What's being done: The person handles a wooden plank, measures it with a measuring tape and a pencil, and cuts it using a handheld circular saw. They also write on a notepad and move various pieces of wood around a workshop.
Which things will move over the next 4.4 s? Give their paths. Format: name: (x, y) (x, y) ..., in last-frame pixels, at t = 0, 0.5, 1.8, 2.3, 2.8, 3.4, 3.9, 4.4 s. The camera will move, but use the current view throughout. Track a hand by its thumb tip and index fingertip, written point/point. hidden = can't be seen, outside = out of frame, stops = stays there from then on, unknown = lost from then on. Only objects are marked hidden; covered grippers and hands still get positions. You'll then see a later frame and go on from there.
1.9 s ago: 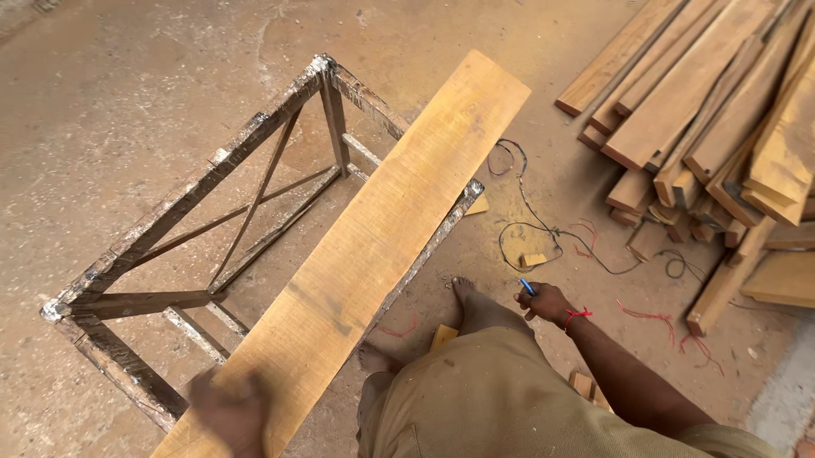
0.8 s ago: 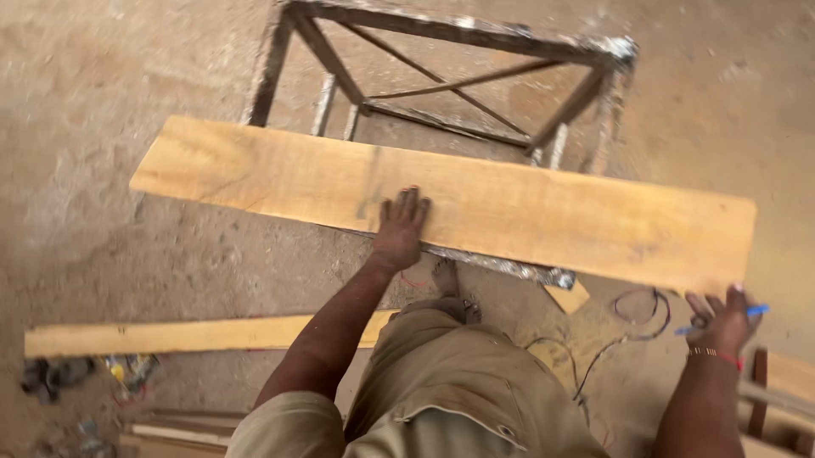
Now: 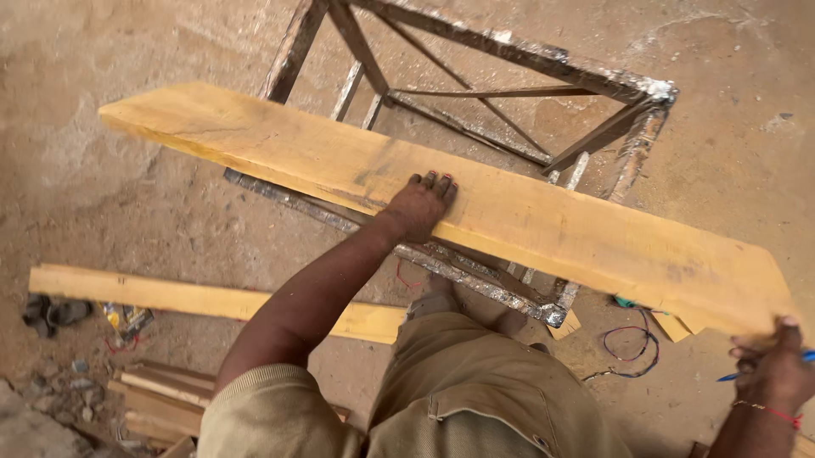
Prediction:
wide yellow wooden plank: (439, 197) (459, 120) hidden hidden (529, 215) (459, 211) (481, 219) (481, 219)
blue pen: (768, 366) (784, 304) (625, 445) outside (763, 412) (724, 353) (653, 396) (667, 327)
left hand: (428, 232)/(447, 184) (464, 127)/(475, 86) unknown
right hand: (792, 310)/(772, 313) (747, 291)/(749, 289) (617, 439)/(613, 445) outside (765, 397)/(742, 388) (706, 341)/(704, 342) (648, 397)/(647, 377) (674, 398)/(687, 376)

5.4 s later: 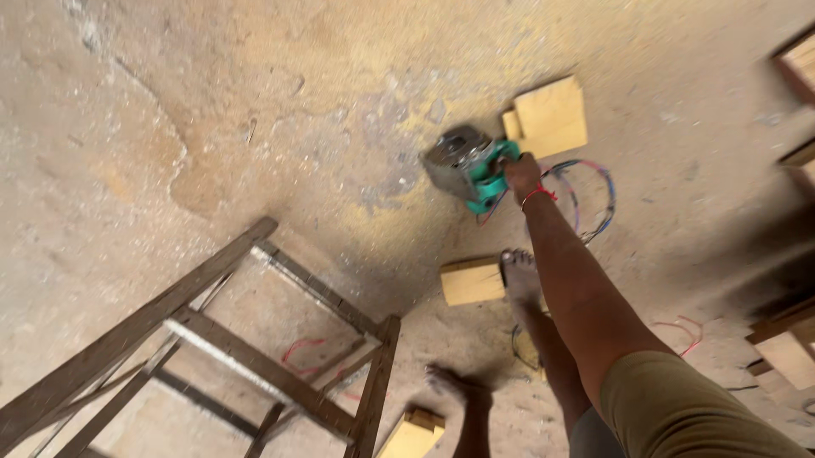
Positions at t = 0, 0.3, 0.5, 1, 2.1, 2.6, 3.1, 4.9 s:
green handheld circular saw: (471, 167) (485, 204) (521, 276) hidden outside outside outside outside
right hand: (497, 149)/(509, 157) (493, 198)/(498, 186) (535, 255)/(537, 242) unknown

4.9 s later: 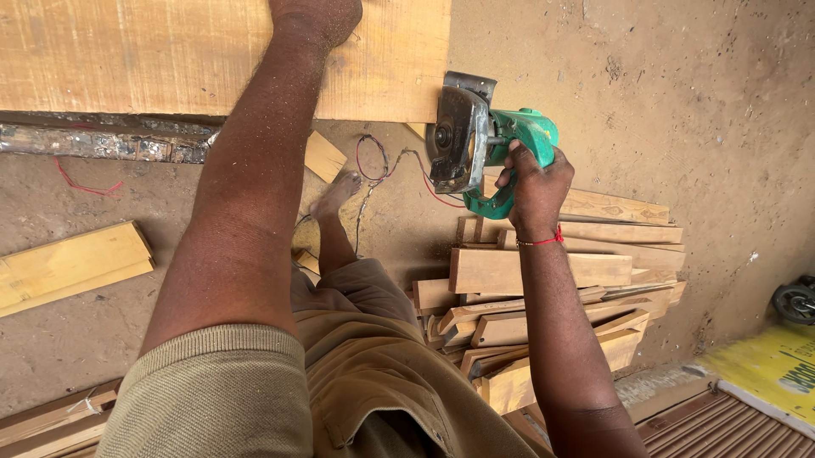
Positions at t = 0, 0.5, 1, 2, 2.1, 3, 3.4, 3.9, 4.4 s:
wide yellow wooden plank: (166, 57) (164, 58) (163, 58) (151, 43) (150, 37) outside outside outside outside
blue pen: hidden hidden outside outside outside outside (367, 110) (349, 59) outside
green handheld circular saw: (489, 146) (487, 132) (491, 107) (492, 47) (493, 38) outside (598, 44) (634, 99) (647, 38)
right hand: (517, 143)/(516, 146) (515, 133)/(514, 136) (520, 99)/(520, 106) (527, 33)/(524, 42) (530, 21)/(528, 31) outside (646, 35)/(637, 40) (677, 109)/(670, 109) (709, 33)/(701, 41)

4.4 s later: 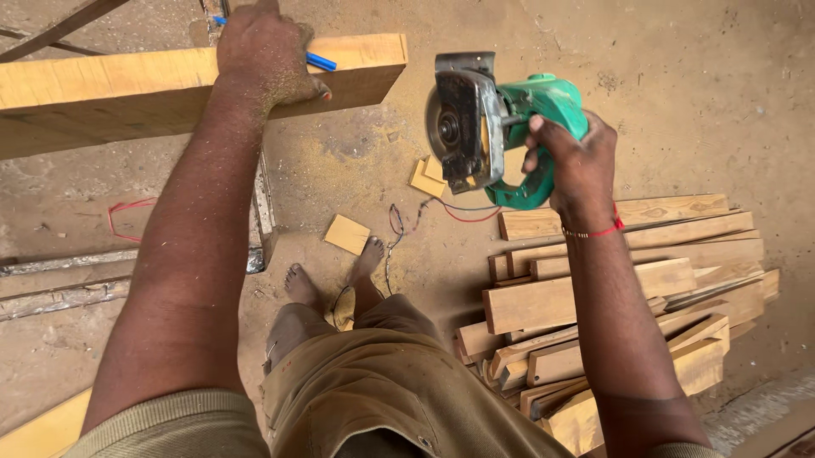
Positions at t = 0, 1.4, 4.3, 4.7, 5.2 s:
wide yellow wooden plank: (166, 92) (150, 101) (190, 146) stops
blue pen: (290, 50) (321, 53) (327, 96) (318, 94) (315, 94)
green handheld circular saw: (499, 130) (455, 100) (421, 190) (419, 167) (417, 128)
left hand: (326, 104)/(296, 47) (328, 95)/(310, 46) (312, 95)/(302, 96) (313, 98)/(302, 96) (311, 97)/(305, 90)
right hand: (536, 118)/(538, 122) (493, 77)/(501, 78) (446, 189)/(449, 191) (444, 166)/(445, 167) (441, 123)/(442, 126)

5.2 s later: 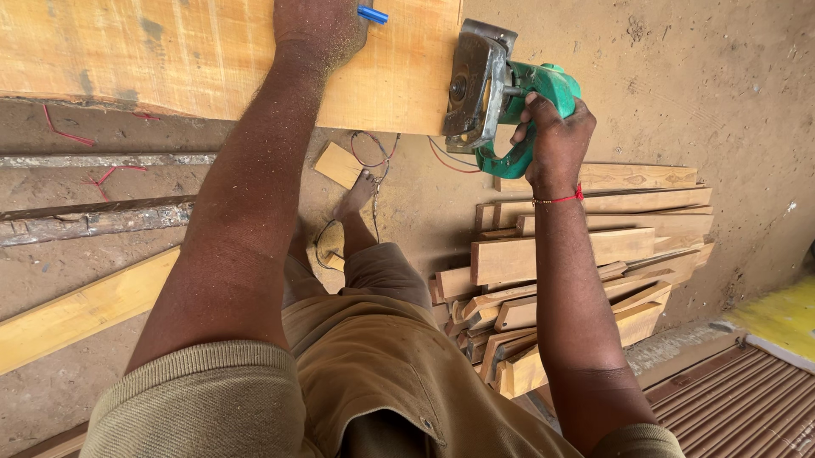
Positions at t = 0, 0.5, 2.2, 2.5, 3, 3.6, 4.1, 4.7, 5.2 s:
wide yellow wooden plank: (185, 57) (179, 52) hidden hidden hidden (4, 4) (134, 63) (75, 36) (75, 36)
blue pen: (362, 11) (360, 14) hidden hidden hidden (354, 13) (393, 184) (303, 278) (326, 265)
green handheld circular saw: (507, 100) (515, 55) (367, 46) (358, 42) (376, 51) stops
left hand: (356, 15)/(348, 3) outside unknown
right hand: (532, 96)/(531, 99) (547, 40)/(544, 44) (392, 51)/(389, 51) (384, 48)/(380, 49) (402, 63)/(401, 69) (430, 109)/(408, 78) (491, 125)/(484, 102) (367, 280)/(359, 262) (319, 284)/(321, 274)

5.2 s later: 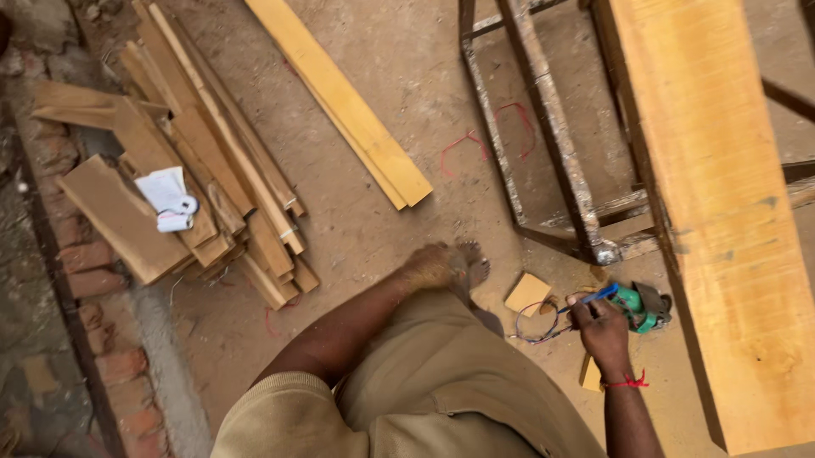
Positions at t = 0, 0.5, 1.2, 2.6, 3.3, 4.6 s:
blue pen: (591, 299) (525, 243) (442, 283) outside (639, 361) (563, 367)
white tape measure: (187, 205) (187, 205) (195, 198) (561, 149) (674, 107) outside
left hand: (467, 275)/(457, 258) (311, 260)/(302, 259) (201, 205)/(190, 203) (544, 168)/(555, 167) (657, 122)/(653, 122) outside
right hand: (571, 297)/(572, 297) (510, 246)/(513, 250) (426, 272)/(442, 279) (714, 446)/(727, 451) (643, 352)/(639, 349) (562, 350)/(554, 348)

